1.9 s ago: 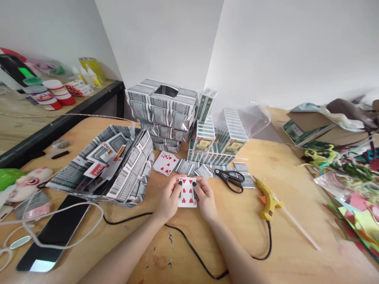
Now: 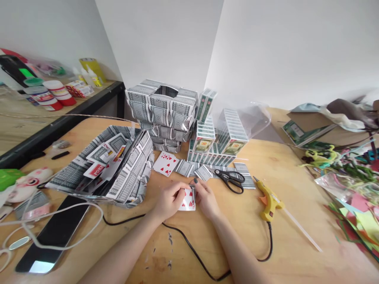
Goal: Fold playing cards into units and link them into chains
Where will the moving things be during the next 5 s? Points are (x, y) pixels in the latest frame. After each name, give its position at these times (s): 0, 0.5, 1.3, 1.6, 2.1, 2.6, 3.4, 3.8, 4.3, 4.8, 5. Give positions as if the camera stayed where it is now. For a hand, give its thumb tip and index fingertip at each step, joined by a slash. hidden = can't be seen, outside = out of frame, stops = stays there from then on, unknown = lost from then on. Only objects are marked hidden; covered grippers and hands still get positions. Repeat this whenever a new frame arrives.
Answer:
folded playing card unit: (188, 199) (187, 196) (187, 199) (186, 199) (183, 195) (183, 197) (186, 184) (184, 184) (186, 177) (183, 182) (184, 184)
left hand: (183, 189)/(190, 190) (184, 186)/(186, 183) (188, 187)/(192, 185) (186, 186)/(190, 186) (182, 182)/(184, 184) (185, 184)/(187, 186) (187, 184)/(182, 177) (183, 184)/(182, 181) (181, 179)/(182, 175) (176, 177)/(180, 175) (178, 178)/(180, 176)
right hand: (196, 182)/(193, 188) (192, 184)/(191, 189) (188, 189)/(188, 191) (189, 191)/(188, 191) (188, 195)/(182, 188) (187, 188)/(183, 194) (195, 182)/(194, 184) (194, 184)/(193, 178) (196, 181)/(196, 183) (186, 192)/(187, 184) (188, 186)/(186, 185)

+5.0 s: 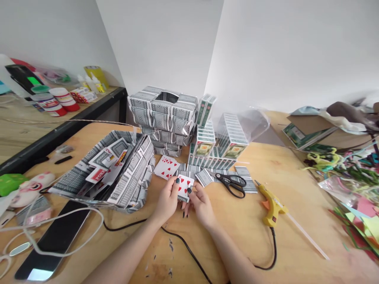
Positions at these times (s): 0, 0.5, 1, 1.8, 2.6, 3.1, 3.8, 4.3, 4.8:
folded playing card unit: (185, 188) (186, 191) (186, 193) (185, 199) (185, 197) (186, 200) (186, 199) (184, 200) (184, 194)
left hand: (179, 182)/(181, 181) (181, 186)/(185, 181) (181, 187)/(185, 183) (181, 191)/(183, 191) (182, 188)/(186, 188) (185, 188)/(189, 190) (185, 190)/(187, 193) (183, 186)/(183, 194) (179, 184)/(182, 186)
right hand: (189, 190)/(187, 189) (192, 188)/(190, 186) (192, 189)/(191, 188) (194, 191)/(191, 191) (188, 190)/(183, 194) (189, 192)/(185, 198) (188, 196)/(183, 202) (189, 201)/(182, 203) (184, 193)/(185, 193)

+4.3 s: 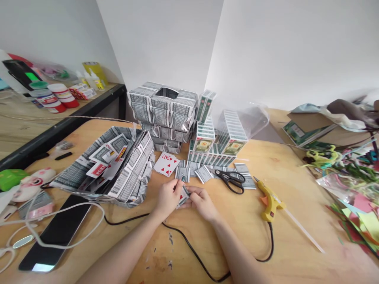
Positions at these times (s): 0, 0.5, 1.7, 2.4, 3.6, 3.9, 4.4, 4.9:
folded playing card unit: (183, 196) (183, 190) (188, 189) (189, 187) (194, 182) (194, 182) stops
left hand: (183, 182)/(183, 190) (178, 180)/(182, 182) (182, 183)/(186, 177) (179, 182)/(183, 175) (191, 191)/(190, 191) stops
right hand: (188, 197)/(181, 198) (184, 189)/(185, 189) (193, 188)/(191, 184) (196, 184)/(193, 183) (200, 180)/(199, 174) (199, 180)/(198, 174) (196, 181)/(196, 172) (195, 185)/(195, 176)

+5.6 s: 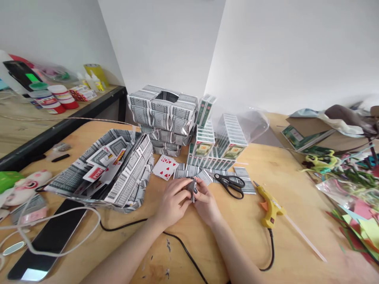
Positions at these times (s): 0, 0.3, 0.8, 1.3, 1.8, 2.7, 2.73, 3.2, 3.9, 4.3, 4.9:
folded playing card unit: (192, 190) (192, 189) (191, 188) (191, 183) (189, 184) (190, 186) (190, 186) (192, 191) (187, 185) (187, 186) (185, 193)
left hand: (189, 197)/(192, 200) (189, 196)/(191, 199) (186, 186)/(186, 180) (186, 188)/(185, 173) (185, 193)/(189, 178) (182, 193)/(192, 183) (182, 193)/(192, 183) (186, 196)/(196, 189) (182, 192)/(189, 177) (185, 192)/(189, 177) (182, 186)/(183, 191)
right hand: (194, 193)/(196, 181) (194, 193)/(197, 179) (187, 199)/(195, 181) (191, 192)/(198, 174) (195, 186)/(194, 179) (193, 187)/(192, 186) (193, 187)/(192, 186) (195, 186)/(196, 192) (190, 193)/(189, 186) (192, 190)/(191, 192) (189, 193)/(189, 193)

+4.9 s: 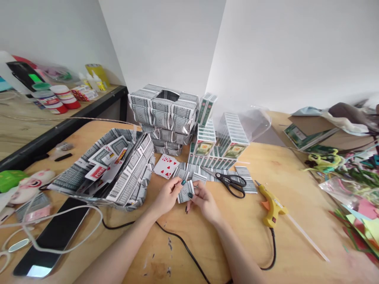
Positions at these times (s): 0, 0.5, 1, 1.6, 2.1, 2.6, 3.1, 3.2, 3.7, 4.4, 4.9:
folded playing card unit: (186, 192) (189, 195) (187, 197) (190, 196) (194, 191) (196, 190) (195, 185) (195, 186) (195, 186) hidden hidden
five of hearts card: (166, 166) (166, 166) (166, 166) (166, 166) (166, 166) (166, 166) (166, 164) (167, 164) (166, 164) (193, 185) (193, 183)
left hand: (183, 185)/(184, 190) (185, 184)/(185, 193) (182, 185)/(182, 194) (189, 190)/(184, 199) (192, 193)/(187, 203) (191, 192)/(188, 203) (174, 180)/(175, 170) (173, 180)/(173, 169) (167, 179)/(172, 168) (176, 182)/(181, 172) (169, 176)/(172, 167)
right hand: (190, 192)/(190, 192) (196, 185)/(194, 190) (191, 193)/(189, 192) (195, 190)/(194, 191) (201, 187)/(199, 190) (204, 183)/(200, 185) (203, 182)/(211, 171) (203, 182)/(208, 173) (201, 182)/(199, 181) stops

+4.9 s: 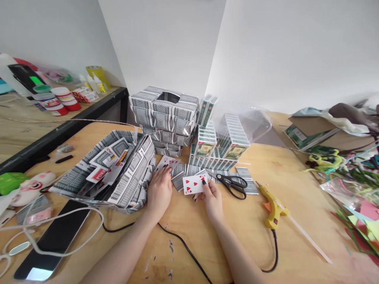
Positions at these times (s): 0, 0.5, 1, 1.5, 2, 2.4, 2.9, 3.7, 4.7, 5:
five of hearts card: (194, 185) (187, 180) (193, 186) (192, 186) (192, 187) (192, 187) (192, 188) stops
red hearts playing card: (166, 165) (196, 180) (192, 185) (191, 185) (192, 186) (192, 187) (192, 188) stops
left hand: (170, 177)/(173, 169) (196, 199)/(200, 194) (185, 185)/(183, 189) (185, 182)/(183, 189) (184, 184)/(186, 185) (184, 184)/(186, 185) (184, 186)/(182, 193) (185, 186)/(182, 193) (189, 189)/(187, 191) (189, 189)/(186, 192)
right hand: (203, 182)/(201, 185) (200, 185)/(195, 182) (198, 186)/(195, 189) (197, 185)/(194, 189) (197, 185)/(193, 189) (196, 186)/(194, 191) (196, 188)/(192, 188) (196, 188)/(192, 188) (194, 189)/(192, 191) (194, 190)/(192, 191)

